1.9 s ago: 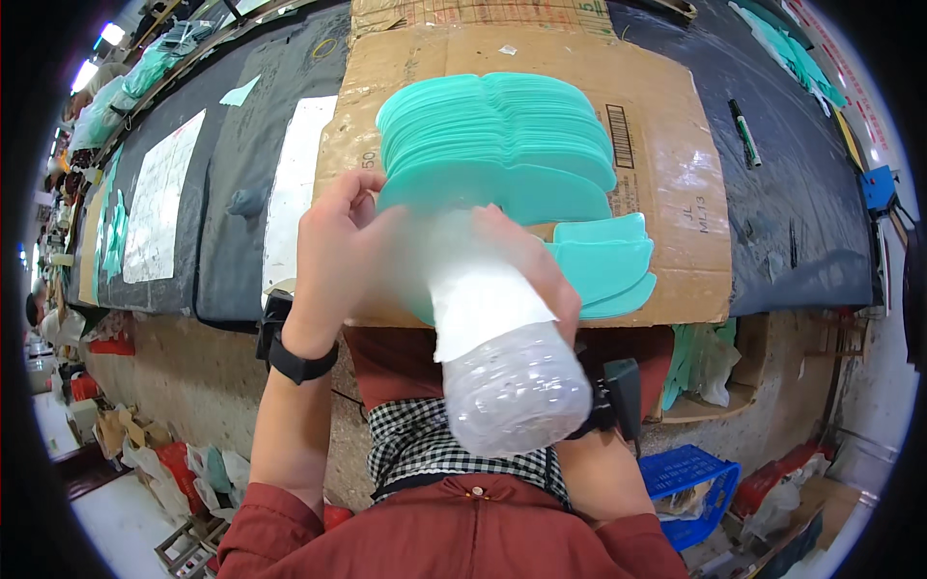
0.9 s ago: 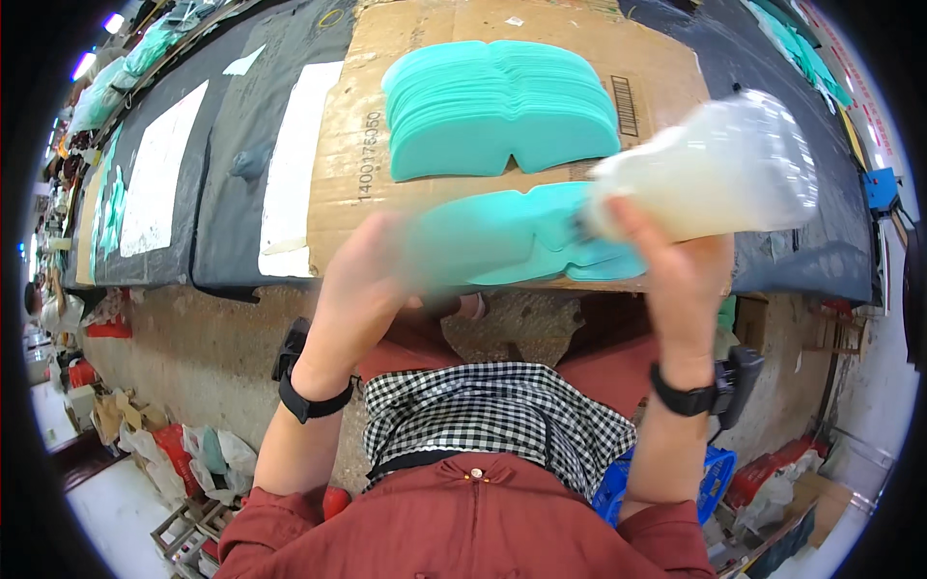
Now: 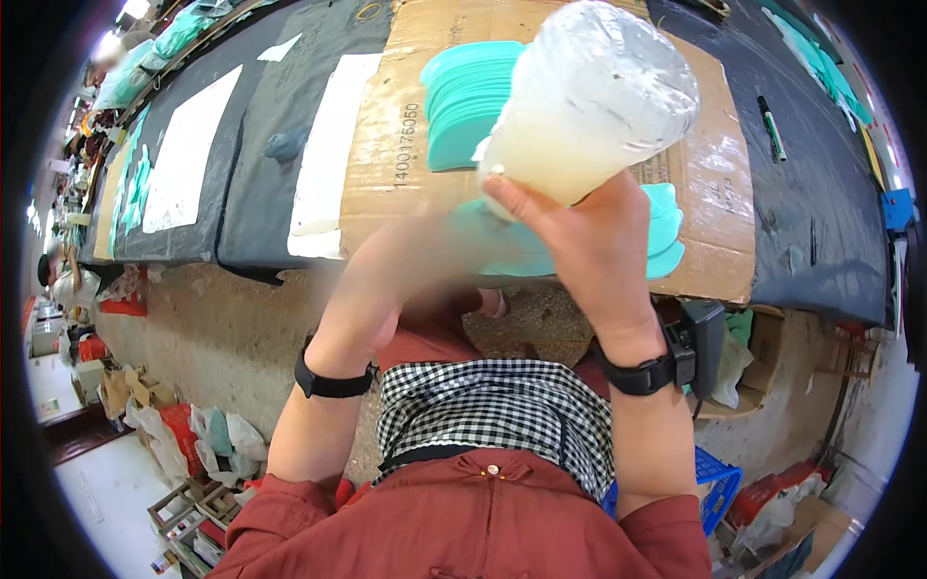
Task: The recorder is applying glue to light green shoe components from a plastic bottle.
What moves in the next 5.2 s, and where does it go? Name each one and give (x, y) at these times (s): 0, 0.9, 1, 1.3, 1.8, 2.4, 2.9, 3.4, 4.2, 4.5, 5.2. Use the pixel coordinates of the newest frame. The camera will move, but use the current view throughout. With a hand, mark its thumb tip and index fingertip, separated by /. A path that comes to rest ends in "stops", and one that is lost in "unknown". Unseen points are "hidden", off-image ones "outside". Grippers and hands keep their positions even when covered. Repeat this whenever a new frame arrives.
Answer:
translucent plastic glue bottle: (582, 113) (660, 172) (643, 177) (697, 107) (733, 187) (579, 113) (715, 116) (597, 236) (785, 256) (599, 160) (695, 207)
light green notched shoe piece: (529, 243) (551, 239) (546, 241) (577, 227) (565, 228) (511, 245) (511, 245) hidden hidden hidden hidden
light green notched shoe piece: (466, 146) (466, 146) (466, 146) (466, 146) (466, 146) (466, 146) (466, 146) (512, 135) (573, 228) (510, 244) (527, 233)
left hand: (418, 209)/(469, 212) (470, 285)/(490, 273) (470, 289)/(488, 274) (492, 289)/(501, 256) (481, 263)/(502, 237) (449, 314)/(471, 299) (470, 294)/(492, 277) (460, 154)/(429, 116) (487, 243)/(465, 223) (472, 241)/(451, 223) (470, 216)/(454, 203)
right hand: (502, 184)/(529, 145) (600, 204)/(630, 169) (576, 206)/(605, 170) (623, 147)/(635, 126) (650, 209)/(668, 186) (460, 215)/(485, 170) (643, 159)/(655, 130) (524, 279)/(541, 225) (761, 241)/(778, 212) (543, 220)/(583, 175) (598, 219)/(628, 188)

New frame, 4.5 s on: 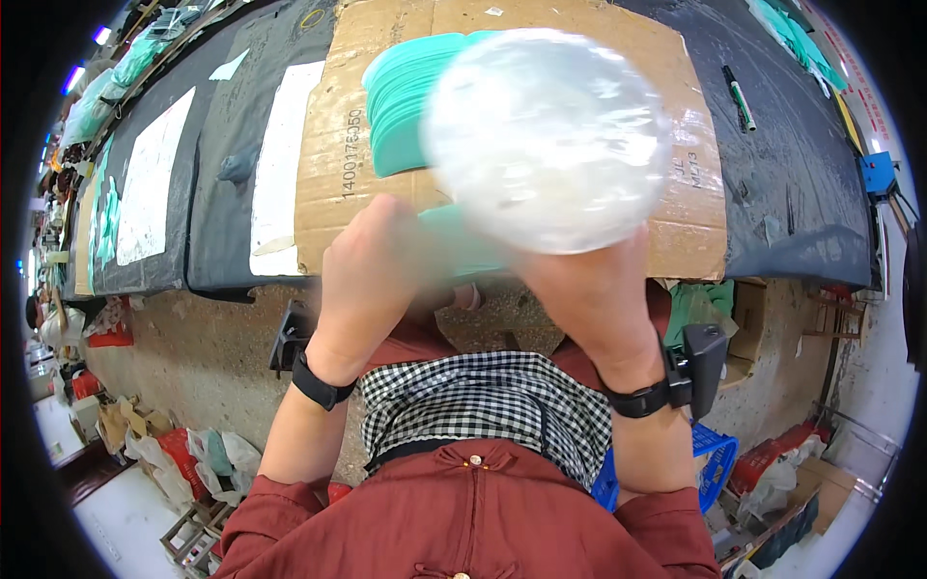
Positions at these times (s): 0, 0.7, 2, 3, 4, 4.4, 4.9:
translucent plastic glue bottle: (545, 148) (652, 188) (640, 231) (712, 251) (797, 395) (779, 340) (582, 185)
light green notched shoe piece: (461, 243) (474, 231) (446, 233) (479, 232) (451, 96) (550, 230) (495, 228)
left hand: (428, 241)/(406, 225) (422, 217)/(406, 204) (352, 181)/(390, 162) (352, 211)/(355, 187) (253, 163)/(270, 130) (432, 245)/(435, 232) (479, 268)/(470, 241)
right hand: (490, 216)/(529, 165) (549, 209)/(579, 173) (548, 235)/(581, 199) (634, 249)/(654, 220) (800, 383)/(808, 363) (764, 332)/(776, 308) (528, 226)/(553, 185)

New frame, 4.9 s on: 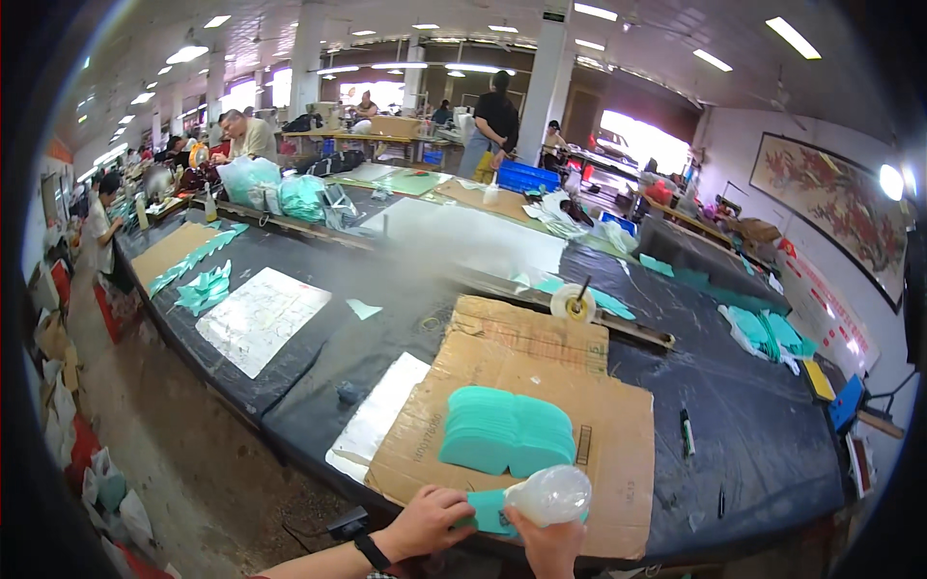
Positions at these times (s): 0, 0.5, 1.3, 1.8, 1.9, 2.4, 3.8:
translucent plastic glue bottle: (547, 496) (617, 504) (641, 546) (622, 527) (621, 519) (639, 483) (605, 478)
light green notched shoe piece: (492, 510) (526, 513) (542, 510) (507, 502) stops
left hand: (470, 531)/(472, 514) (492, 533)/(486, 513) (480, 537)/(485, 491) (451, 522)/(461, 498) (449, 540)/(463, 519) (455, 538)/(469, 520) (446, 538)/(462, 525)
right hand: (512, 511)/(532, 495) (574, 508)/(594, 492) (607, 543)/(640, 514) (570, 526)/(602, 501) (569, 517)/(604, 492) (594, 491)/(610, 480) (558, 490)/(574, 474)

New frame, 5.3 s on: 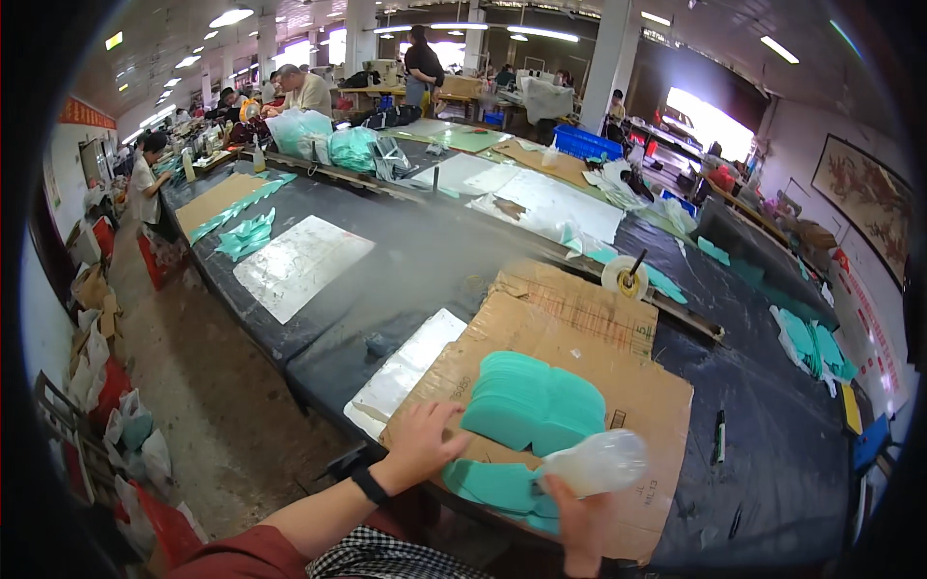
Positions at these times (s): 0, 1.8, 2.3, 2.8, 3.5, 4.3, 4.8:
translucent plastic glue bottle: (594, 465) (710, 477) (781, 524) hidden (768, 544) (761, 554) (738, 551)
light green notched shoe piece: (529, 433) (536, 481) (526, 480) stops
left hand: (466, 438)/(459, 411) (500, 459)/(514, 440) (452, 449)/(458, 417) unknown
right hand: (547, 481)/(573, 461) (680, 493)/(705, 468) unknown

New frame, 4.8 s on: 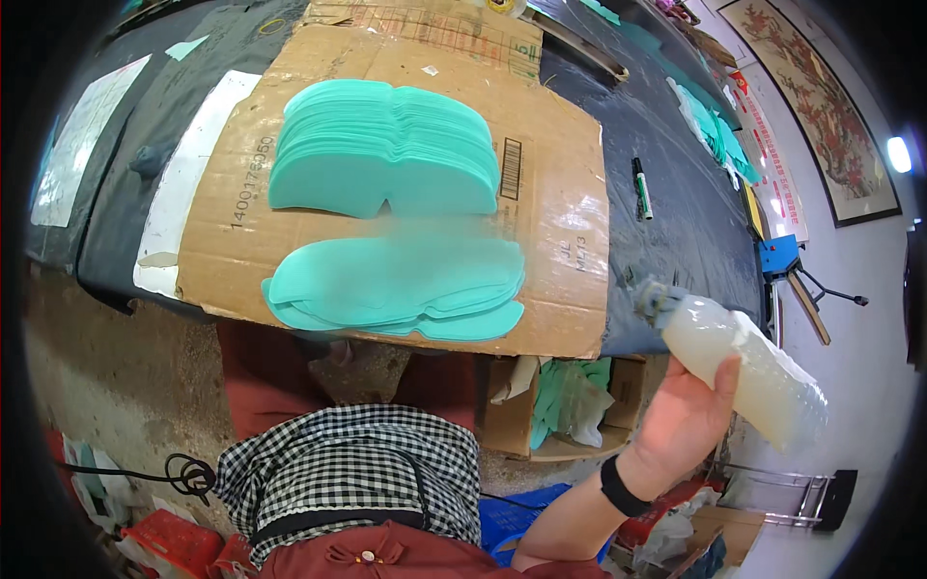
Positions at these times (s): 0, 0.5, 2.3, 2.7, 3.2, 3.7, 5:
translucent plastic glue bottle: (739, 365) (604, 300) (457, 237) (345, 284) (586, 285) (407, 256) (523, 332)
light green notched shoe piece: (403, 275) (403, 275) (345, 281) (487, 258) (358, 278) stops
right hand: (737, 364)/(739, 330) (511, 286)/(557, 250) (427, 264)/(454, 217) (341, 292)/(364, 226) (485, 289)/(520, 255) (308, 325)/(327, 279) (423, 319)/(454, 269)

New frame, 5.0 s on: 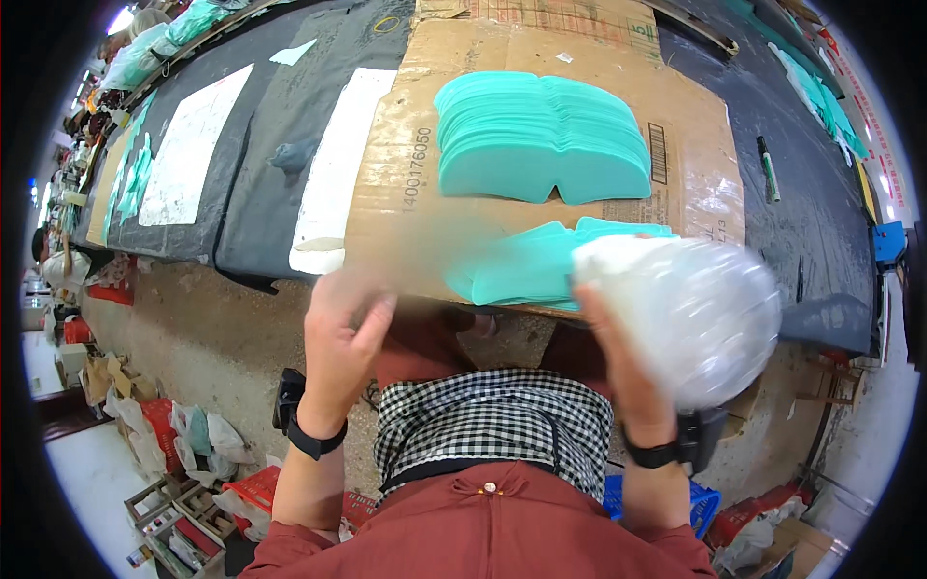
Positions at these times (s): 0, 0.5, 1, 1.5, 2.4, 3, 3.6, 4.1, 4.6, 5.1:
translucent plastic glue bottle: (681, 311) (595, 370) (764, 295) (790, 317) (746, 256) (751, 254) (652, 215) (523, 229) (709, 167) (610, 147)
light green notched shoe piece: (547, 263) (547, 263) (610, 262) (635, 251) (585, 252) (540, 260) stops
left hand: (385, 300)/(385, 277) (418, 296)/(406, 279) (495, 288)/(483, 251) (487, 260)/(500, 243) (467, 261)/(470, 241) (468, 279)/(479, 276) (479, 317)/(500, 302) (448, 320)/(466, 298) (452, 316)/(468, 292) (399, 307)/(400, 285)
right hand: (599, 297)/(623, 253) (510, 334)/(530, 276) (726, 274)/(758, 258) (768, 287)/(792, 276) (683, 230)/(704, 213) (717, 231)/(733, 218) (584, 261)/(613, 214) (512, 258)/(537, 209) (632, 217)/(644, 185) (530, 224)/(554, 178)

